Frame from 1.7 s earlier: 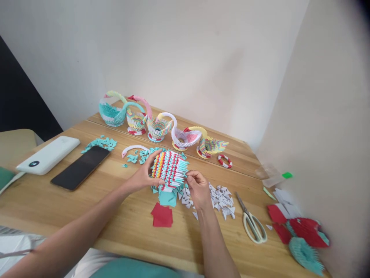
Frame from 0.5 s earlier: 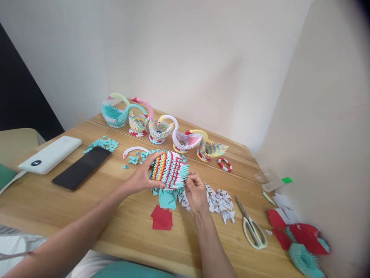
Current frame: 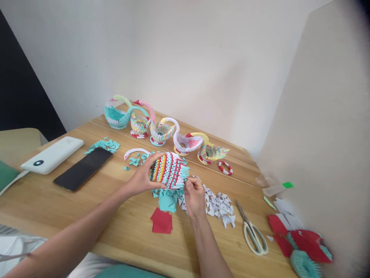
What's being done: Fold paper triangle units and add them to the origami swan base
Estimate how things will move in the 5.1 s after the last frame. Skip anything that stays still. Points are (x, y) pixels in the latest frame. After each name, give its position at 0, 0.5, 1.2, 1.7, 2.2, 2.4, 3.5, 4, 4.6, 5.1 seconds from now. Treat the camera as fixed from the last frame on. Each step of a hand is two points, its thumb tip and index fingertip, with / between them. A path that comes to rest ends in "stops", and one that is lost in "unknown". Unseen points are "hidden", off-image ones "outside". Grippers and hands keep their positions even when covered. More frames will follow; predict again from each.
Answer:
left hand: (166, 186)/(163, 154) (167, 189)/(165, 155) (167, 189)/(165, 155) (166, 190)/(166, 156) (165, 189)/(165, 155) (166, 188)/(165, 155) (167, 187)/(164, 155) (168, 187)/(165, 155) (170, 185)/(163, 156) (166, 175)/(161, 153)
right hand: (187, 181)/(187, 181) (186, 184)/(187, 182) (186, 183)/(190, 178) (185, 184)/(189, 179) (185, 183)/(189, 177) (186, 181)/(186, 177) (188, 177)/(182, 180) (184, 178)/(182, 183) (183, 178)/(179, 178) (182, 181)/(181, 176)

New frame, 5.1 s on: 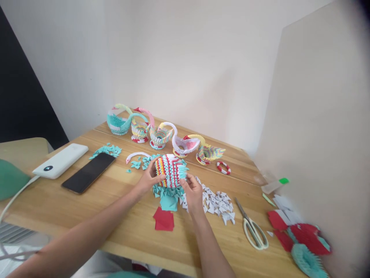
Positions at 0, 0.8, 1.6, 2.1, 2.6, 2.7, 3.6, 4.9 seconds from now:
striped origami swan base: (170, 171) (170, 171) (158, 163) (160, 163) (162, 165) (162, 166) (166, 169) (167, 171)
left hand: (165, 174)/(160, 155) (166, 174)/(160, 157) (149, 157)/(155, 153) (150, 159)/(156, 154) (153, 159)/(158, 157) (154, 160)/(159, 157) (158, 164)/(160, 158) (160, 166)/(160, 158)
right hand: (181, 179)/(180, 175) (179, 180)/(179, 179) (181, 180)/(178, 179) (184, 177)/(182, 177) (188, 175)/(186, 173) (187, 175)/(185, 175) (188, 174)/(186, 174) (185, 176)/(184, 176)

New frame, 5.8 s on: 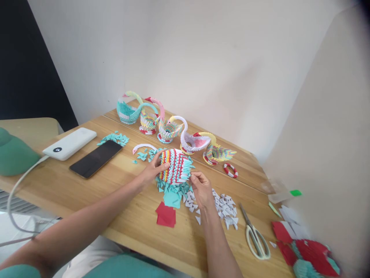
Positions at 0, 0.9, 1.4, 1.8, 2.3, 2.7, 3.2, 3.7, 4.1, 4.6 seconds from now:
right hand: (191, 176)/(191, 175) (195, 171)/(189, 168) (189, 172)/(186, 175) (189, 173)/(187, 177) (201, 171)/(187, 168) (197, 172)/(184, 170) (187, 174)/(183, 174) (186, 174)/(182, 173) stops

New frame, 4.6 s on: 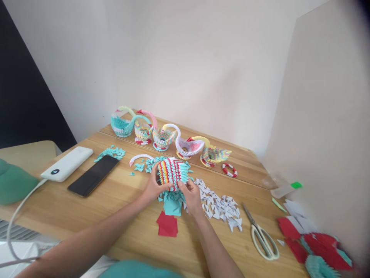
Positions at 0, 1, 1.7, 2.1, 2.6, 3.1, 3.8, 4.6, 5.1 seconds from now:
striped origami swan base: (172, 175) (173, 176) (171, 182) (156, 185) (136, 184) (135, 186) (139, 183) (140, 179) (143, 180)
left hand: (173, 183)/(160, 160) (174, 189)/(162, 162) (163, 198)/(167, 163) (152, 200)/(153, 173) (132, 204)/(130, 175) (133, 207)/(135, 187) (139, 202)/(142, 196) (131, 199)/(124, 169) (135, 198)/(132, 170)
right hand: (180, 181)/(178, 178) (186, 180)/(181, 181) (167, 197)/(172, 201) (170, 200)/(164, 195) (170, 216)/(165, 212) (174, 207)/(171, 203) (167, 214)/(165, 207) (158, 192)/(159, 176) (160, 192)/(162, 176)

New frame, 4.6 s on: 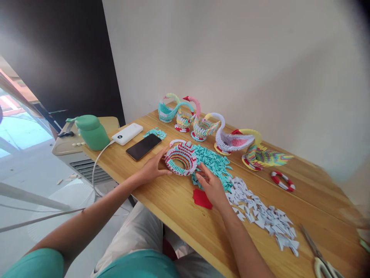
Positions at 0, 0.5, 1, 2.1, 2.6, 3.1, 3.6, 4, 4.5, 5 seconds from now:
small red paper sheet: (202, 199) (202, 199) (202, 199) (201, 200) (199, 201) (202, 204) (213, 219) (213, 221) (220, 225) (223, 235)
left hand: (172, 173)/(169, 145) (176, 172)/(175, 148) (172, 178)/(174, 152) (172, 177)/(165, 148) (173, 179)/(170, 154) (166, 176)/(166, 153) (156, 180)/(160, 174) (159, 186)/(163, 188) (159, 183)/(159, 186) (159, 181)/(155, 189)
right hand: (197, 175)/(198, 161) (200, 175)/(201, 162) (200, 176)/(200, 164) (204, 206)/(200, 196) (203, 206)/(200, 199) (209, 205)/(203, 203) (220, 229)/(217, 227) (225, 229)/(220, 225) (223, 231)/(221, 227) (225, 238)/(219, 234)

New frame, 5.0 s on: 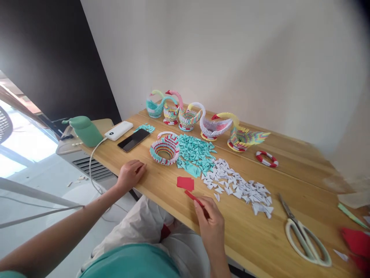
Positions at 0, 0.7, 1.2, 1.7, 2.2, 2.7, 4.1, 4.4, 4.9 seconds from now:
small red paper sheet: (194, 198) (197, 196) (176, 196) (184, 183) (181, 179) stops
left hand: (146, 165)/(143, 172) (143, 164)/(138, 175) (174, 183)/(179, 201) (182, 179)/(183, 190) (180, 182)/(183, 178) (179, 178)/(180, 183) stops
right hand: (198, 202)/(194, 201) (199, 201)/(201, 197) (190, 203)/(179, 200) (188, 189)/(186, 189) (187, 182)/(189, 180) (187, 183)/(185, 181) (186, 182)/(189, 177) (188, 181)/(188, 177) (189, 181)/(189, 181)

